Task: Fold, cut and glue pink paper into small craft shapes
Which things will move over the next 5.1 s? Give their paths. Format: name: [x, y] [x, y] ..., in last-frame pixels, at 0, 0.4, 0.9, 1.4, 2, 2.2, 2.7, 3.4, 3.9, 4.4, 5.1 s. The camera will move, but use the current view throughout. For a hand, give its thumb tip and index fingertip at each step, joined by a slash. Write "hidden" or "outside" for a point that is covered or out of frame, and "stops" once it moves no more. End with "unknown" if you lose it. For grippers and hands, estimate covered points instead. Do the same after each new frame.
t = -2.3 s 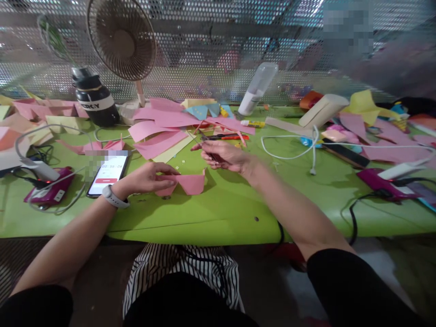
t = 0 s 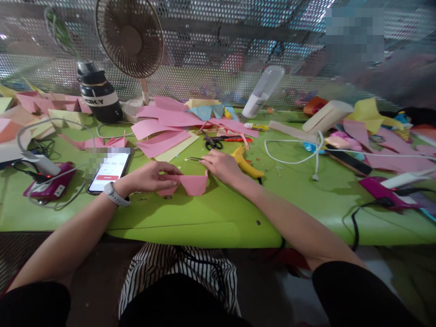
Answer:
black curved tweezers: [198, 160] [198, 160] [197, 161] [196, 160] [208, 183] [207, 182] [205, 181] [207, 180] stops
left hand: [177, 184]/[183, 176] [176, 185]/[182, 176] [176, 185]/[183, 177] [177, 185]/[182, 177] [179, 179]/[186, 174] [174, 163]/[185, 169] [180, 172]/[188, 172] [182, 181]/[188, 173] stops
right hand: [202, 161]/[201, 165] [201, 162]/[203, 166] [200, 162]/[200, 165] [199, 163]/[201, 167] [210, 183]/[210, 189] [209, 182]/[208, 188] [208, 181]/[208, 187] [208, 180]/[206, 186] stops

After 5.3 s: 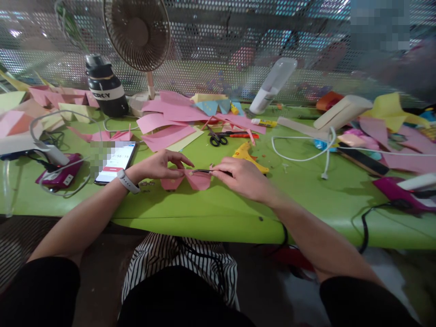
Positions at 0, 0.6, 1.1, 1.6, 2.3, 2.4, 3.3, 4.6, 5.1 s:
black curved tweezers: [210, 172] [224, 154] [220, 153] [208, 150] stops
yellow hot glue gun: [247, 156] [247, 156] [247, 156] [247, 156] [250, 159] [250, 161] [217, 203] [217, 199] [232, 188]
left hand: [185, 175]/[193, 167] [198, 174]/[192, 173] [199, 169]/[189, 174] [196, 171]/[189, 173] [186, 184]/[196, 169] [185, 181]/[195, 168] [183, 171]/[188, 166] stops
right hand: [212, 172]/[209, 176] [221, 155]/[217, 158] [218, 156]/[215, 157] [206, 150]/[204, 146] [247, 168]/[252, 162] [251, 167]/[256, 161] [212, 205]/[220, 198] [212, 205]/[222, 198] [221, 192]/[231, 182]

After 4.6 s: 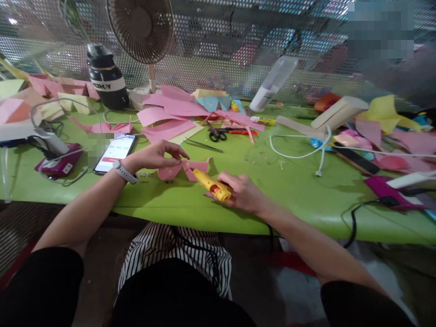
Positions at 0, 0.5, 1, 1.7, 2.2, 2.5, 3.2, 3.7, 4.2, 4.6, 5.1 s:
black curved tweezers: [205, 146] [205, 146] [205, 146] [203, 132] [209, 150] [202, 152] [202, 156] [203, 153] [215, 169] [211, 172] [208, 170]
yellow hot glue gun: [213, 185] [228, 174] [250, 159] [250, 154] [249, 150] stops
left hand: [181, 164]/[187, 160] [182, 165]/[187, 160] [178, 166]/[185, 162] [175, 169]/[183, 165] [173, 167]/[185, 163] [175, 168]/[185, 164] [177, 168]/[186, 165] [176, 169]/[185, 166] [181, 175]/[192, 165] [184, 174]/[194, 165] [184, 175]/[195, 168]
right hand: [209, 196]/[218, 190] [218, 183]/[228, 175] [247, 157]/[251, 151] [201, 135]/[203, 139] [197, 156]/[196, 151] [200, 159]/[197, 156] [201, 163]/[197, 163] [204, 158]/[199, 159] [217, 173]/[212, 173] [212, 177]/[209, 178] [214, 172]/[211, 176]

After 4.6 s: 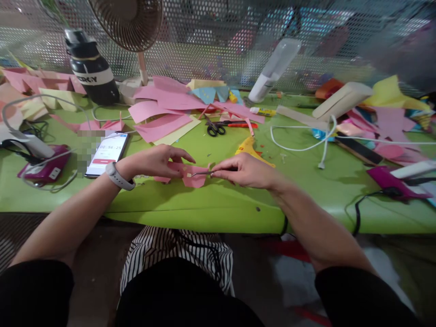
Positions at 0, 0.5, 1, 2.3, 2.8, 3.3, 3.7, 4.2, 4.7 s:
black curved tweezers: [210, 173] [207, 171] [202, 167] [201, 167] [201, 166] [213, 140] [221, 147] [220, 180] [217, 179]
left hand: [181, 175]/[192, 164] [181, 176]/[192, 167] [184, 178]/[195, 168] [183, 179]/[196, 169] [188, 176]/[196, 169] stops
right hand: [211, 177]/[208, 177] [214, 172]/[210, 175] [210, 167]/[211, 172] [210, 166]/[208, 171] [209, 165]/[208, 170] [220, 146]/[218, 147] [222, 156]/[218, 155] [219, 183]/[211, 178] [216, 182]/[208, 178]

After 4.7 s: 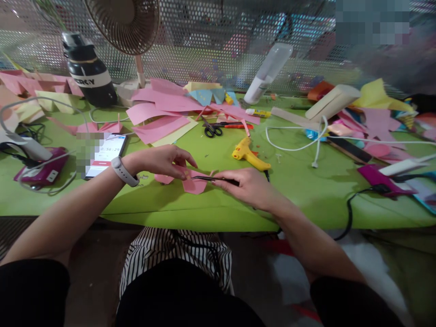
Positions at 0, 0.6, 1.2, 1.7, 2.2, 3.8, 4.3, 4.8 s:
black curved tweezers: [215, 179] [215, 179] [222, 170] [222, 164] [211, 152] [202, 154] stops
yellow hot glue gun: [248, 154] [248, 154] [248, 154] [248, 154] [248, 154] [255, 139] [213, 198] [211, 194]
left hand: [187, 179]/[195, 170] [186, 179]/[195, 171] [193, 181]/[190, 174] [194, 179]/[196, 174] [186, 157]/[186, 154] [169, 148]/[173, 146] [174, 168]/[179, 160] [173, 170]/[179, 162]
right hand: [214, 182]/[207, 179] [214, 182]/[207, 181] [219, 175]/[214, 174] [219, 170]/[215, 169] [210, 155]/[210, 155] [249, 151]/[247, 143] [207, 201]/[215, 191] [205, 196]/[212, 188]

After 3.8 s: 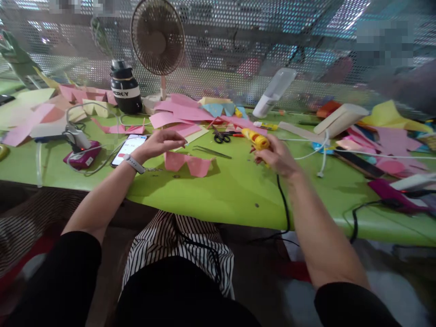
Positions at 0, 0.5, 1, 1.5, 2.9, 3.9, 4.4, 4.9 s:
black curved tweezers: [213, 152] [213, 152] [213, 152] [213, 152] [213, 152] [213, 152] [211, 136] [207, 141]
yellow hot glue gun: [256, 139] [217, 179] [216, 179] [216, 183] [217, 178] hidden hidden [246, 152]
left hand: [185, 143]/[187, 143] [186, 161]/[191, 156] [186, 162]/[191, 158] [185, 162]/[191, 158] [185, 162]/[190, 157] [180, 164]/[187, 159] stops
right hand: [253, 152]/[252, 146] [213, 190]/[221, 183] [211, 187]/[218, 182] [211, 192]/[219, 186] [213, 186]/[221, 184] [217, 150]/[219, 144] [215, 146]/[211, 141] unknown

